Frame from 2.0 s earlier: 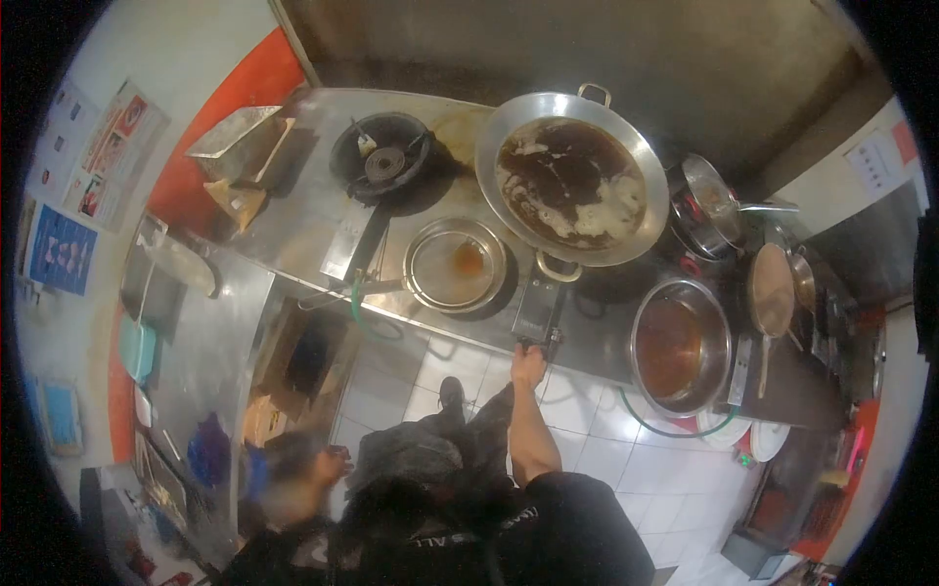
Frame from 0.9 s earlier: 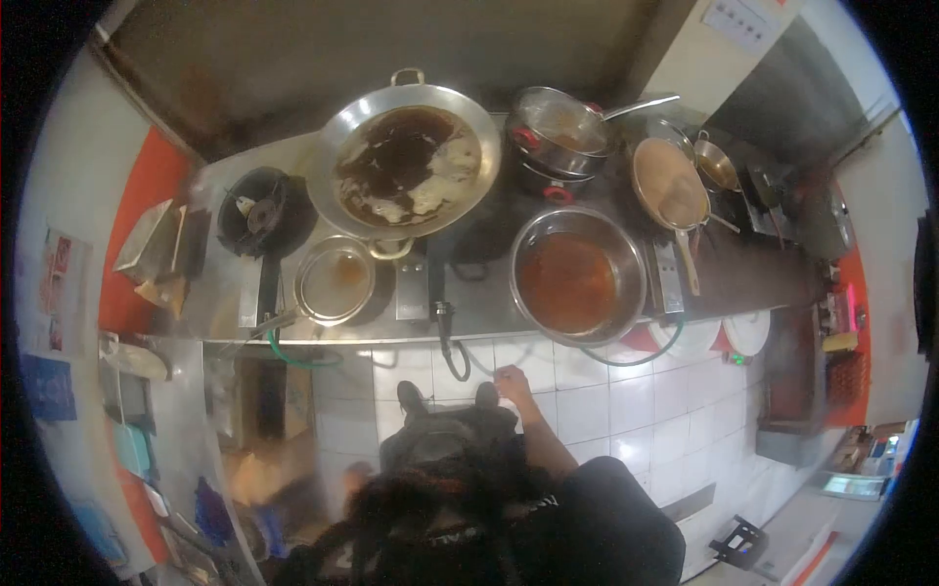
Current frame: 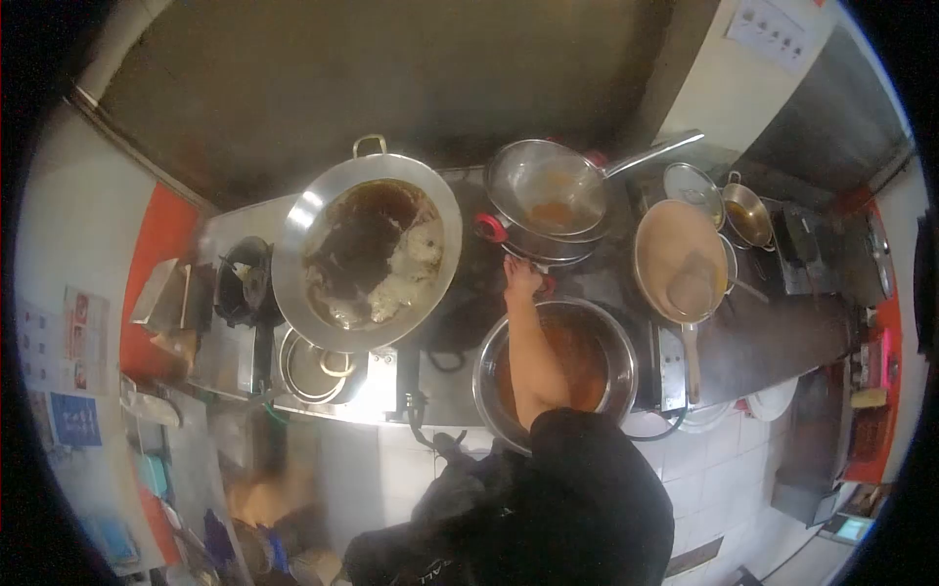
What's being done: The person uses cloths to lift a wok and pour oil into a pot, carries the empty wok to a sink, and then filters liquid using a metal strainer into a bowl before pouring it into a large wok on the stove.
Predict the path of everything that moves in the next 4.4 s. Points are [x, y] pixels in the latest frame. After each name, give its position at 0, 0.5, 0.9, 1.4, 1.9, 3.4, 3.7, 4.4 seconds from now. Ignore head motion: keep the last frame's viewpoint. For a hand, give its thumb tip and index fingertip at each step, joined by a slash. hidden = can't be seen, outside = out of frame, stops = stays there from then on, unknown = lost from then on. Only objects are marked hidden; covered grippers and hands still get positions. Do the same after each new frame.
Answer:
long-handled mesh strainer: [549, 188] [549, 188] [549, 188] [573, 151] [629, 154] hidden hidden hidden
left hand: [388, 495]/[394, 493] [408, 501]/[415, 498] [463, 522]/[468, 519] [499, 507]/[497, 505] [492, 368]/[482, 367] unknown
right hand: [523, 256]/[518, 256] [573, 274]/[570, 261] [629, 160]/[618, 146] [668, 172]/[665, 149] [671, 262]/[670, 255] unknown

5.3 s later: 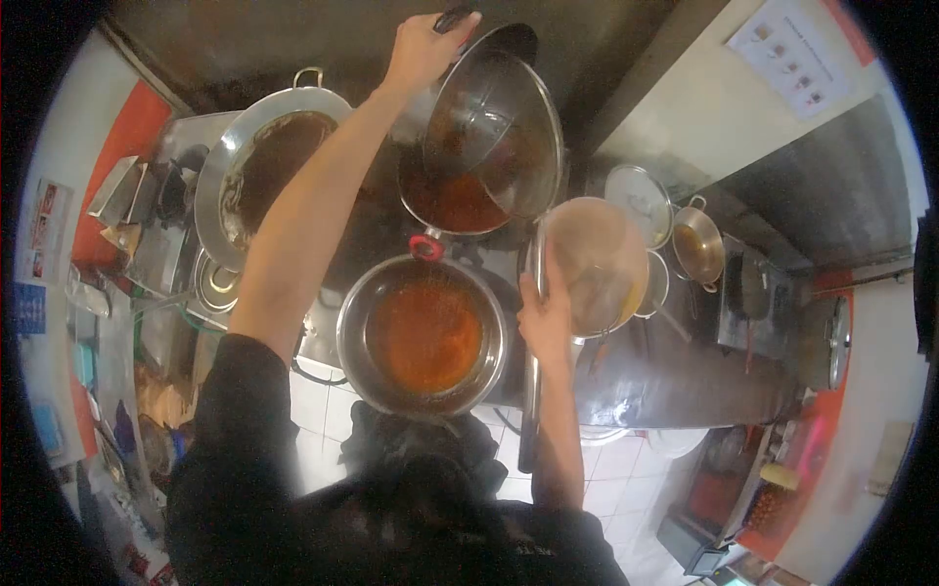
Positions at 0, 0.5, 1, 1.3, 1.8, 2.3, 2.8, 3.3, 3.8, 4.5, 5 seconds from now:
long-handled mesh strainer: [508, 135] [522, 130] [500, 172] [495, 175] [483, 157] [475, 150] [469, 202] [436, 211] [519, 207] [513, 182] [570, 207]
steel colander with red handles: [472, 105] [474, 109] [474, 95] [469, 102] [505, 101] [509, 92] [479, 83] [465, 76] [445, 93] [470, 124] [442, 165]
left hand: [479, 23]/[466, 35] [488, 42]/[475, 51] [520, 114]/[515, 96] [508, 139]/[509, 125] [531, 130]/[537, 115] [534, 130]/[540, 115] [512, 96]/[512, 80] [501, 85]/[500, 69] [488, 103]/[485, 75] [450, 74]/[439, 68] [371, 152]/[370, 153]
right hand: [529, 276]/[549, 244] [521, 267]/[543, 235] [514, 279]/[535, 246] [512, 283]/[533, 246] [519, 280]/[530, 231] [517, 282]/[530, 228] [502, 333]/[519, 295] [484, 339]/[491, 296] [510, 366]/[539, 328] [520, 346]/[544, 307] [557, 374]/[585, 339]

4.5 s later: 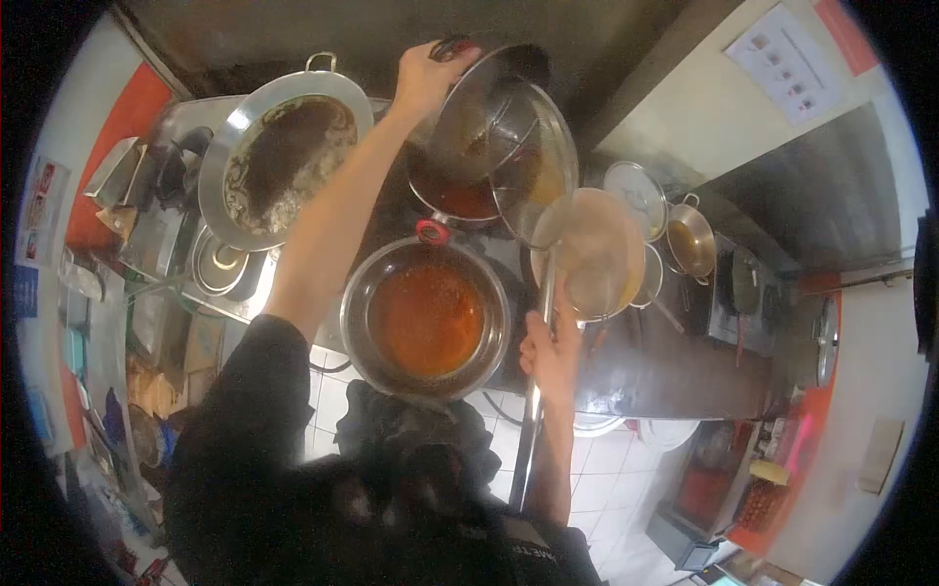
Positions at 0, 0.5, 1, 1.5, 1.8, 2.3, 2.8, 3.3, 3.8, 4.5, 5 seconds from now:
long-handled mesh strainer: [533, 164] [587, 195] [596, 201] [562, 181] [551, 173] [554, 186] [571, 194] [535, 143] [500, 137] stops
steel colander with red handles: [487, 111] [458, 150] [459, 160] [469, 157] [463, 152] [476, 142] stops
left hand: [478, 61]/[465, 56] [392, 131]/[389, 132] [410, 216]/[417, 221] [441, 209]/[453, 220] [441, 213]/[453, 221] [414, 216]/[413, 220] [423, 205]/[422, 189] [444, 217]/[439, 203] [326, 345]/[322, 338] [337, 319]/[336, 314] [291, 332]/[295, 330]
right hand: [536, 318]/[557, 283] [571, 346]/[595, 314] [574, 343]/[597, 312] [550, 333]/[572, 304] [538, 329]/[561, 298] [533, 340]/[557, 309] [553, 331]/[572, 305] [541, 251]/[545, 237] [537, 243]/[514, 236] [475, 353]/[484, 351] [456, 378]/[469, 372]

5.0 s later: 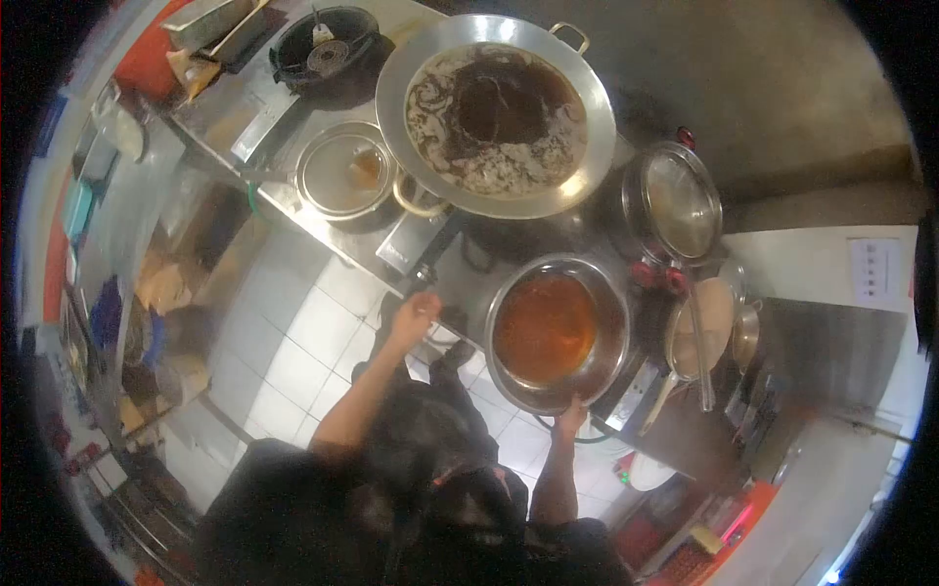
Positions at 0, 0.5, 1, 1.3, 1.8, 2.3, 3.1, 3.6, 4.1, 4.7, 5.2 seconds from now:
large steel mixing bowl: [558, 334] [540, 337] [541, 353] [574, 364] [630, 272] [625, 147] [604, 89] [606, 86] [581, 147] [650, 244] [623, 345]
left hand: [437, 304]/[436, 301] [472, 301]/[468, 291] [467, 329]/[462, 320] [470, 343]/[468, 338] [503, 277]/[509, 279] [513, 184]/[516, 195] [506, 150]/[519, 161] [507, 134]/[518, 141] [506, 158]/[487, 122] [364, 321]/[365, 312] [308, 369]/[309, 369]
right hand: [576, 394]/[580, 390] [533, 405]/[543, 401] [556, 438]/[569, 431] [604, 481]/[624, 465] [722, 435]/[741, 424] [769, 242]/[773, 230] [774, 154]/[775, 151] [782, 185]/[785, 176] [664, 312]/[677, 296] [611, 374]/[635, 363] [607, 433]/[620, 416]

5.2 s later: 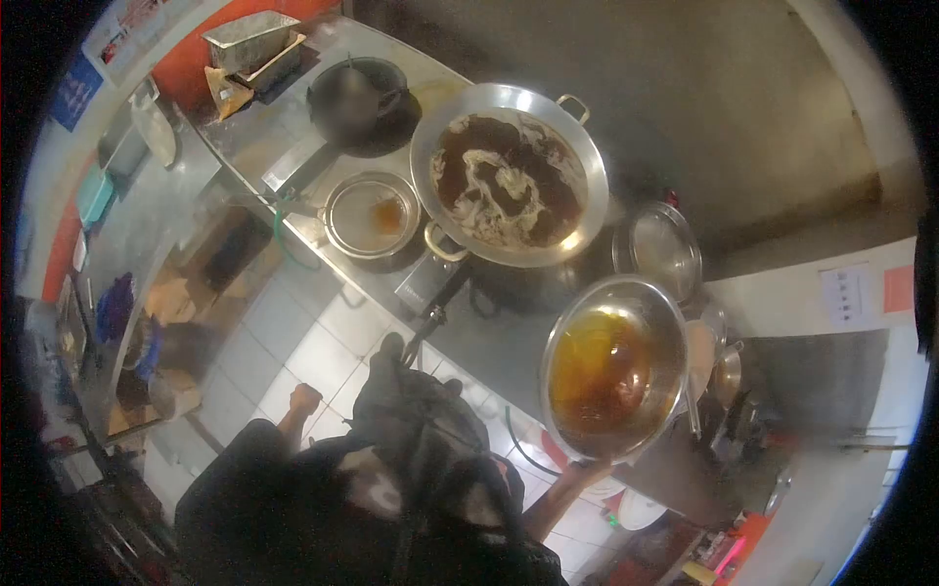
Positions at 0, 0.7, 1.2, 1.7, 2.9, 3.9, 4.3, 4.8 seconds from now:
large steel mixing bowl: [615, 369] [557, 411] [562, 394] [532, 419] hidden hidden hidden hidden
blue and purple cloth: [114, 306] [114, 306] [114, 306] [114, 306] [100, 389] [103, 304] [103, 304] hidden
left hand: [317, 395]/[317, 396] [360, 450]/[359, 449] [328, 485]/[330, 485] [288, 537]/[290, 536] [236, 514]/[236, 512] [235, 538]/[238, 536] [184, 544]/[186, 544] [171, 535]/[176, 538]
right hand: [602, 451]/[612, 438] [562, 456]/[572, 446] [570, 440]/[578, 432] [411, 442]/[417, 433] [94, 389]/[94, 374] [103, 410]/[95, 388] [124, 465]/[113, 453] [99, 472]/[101, 465]

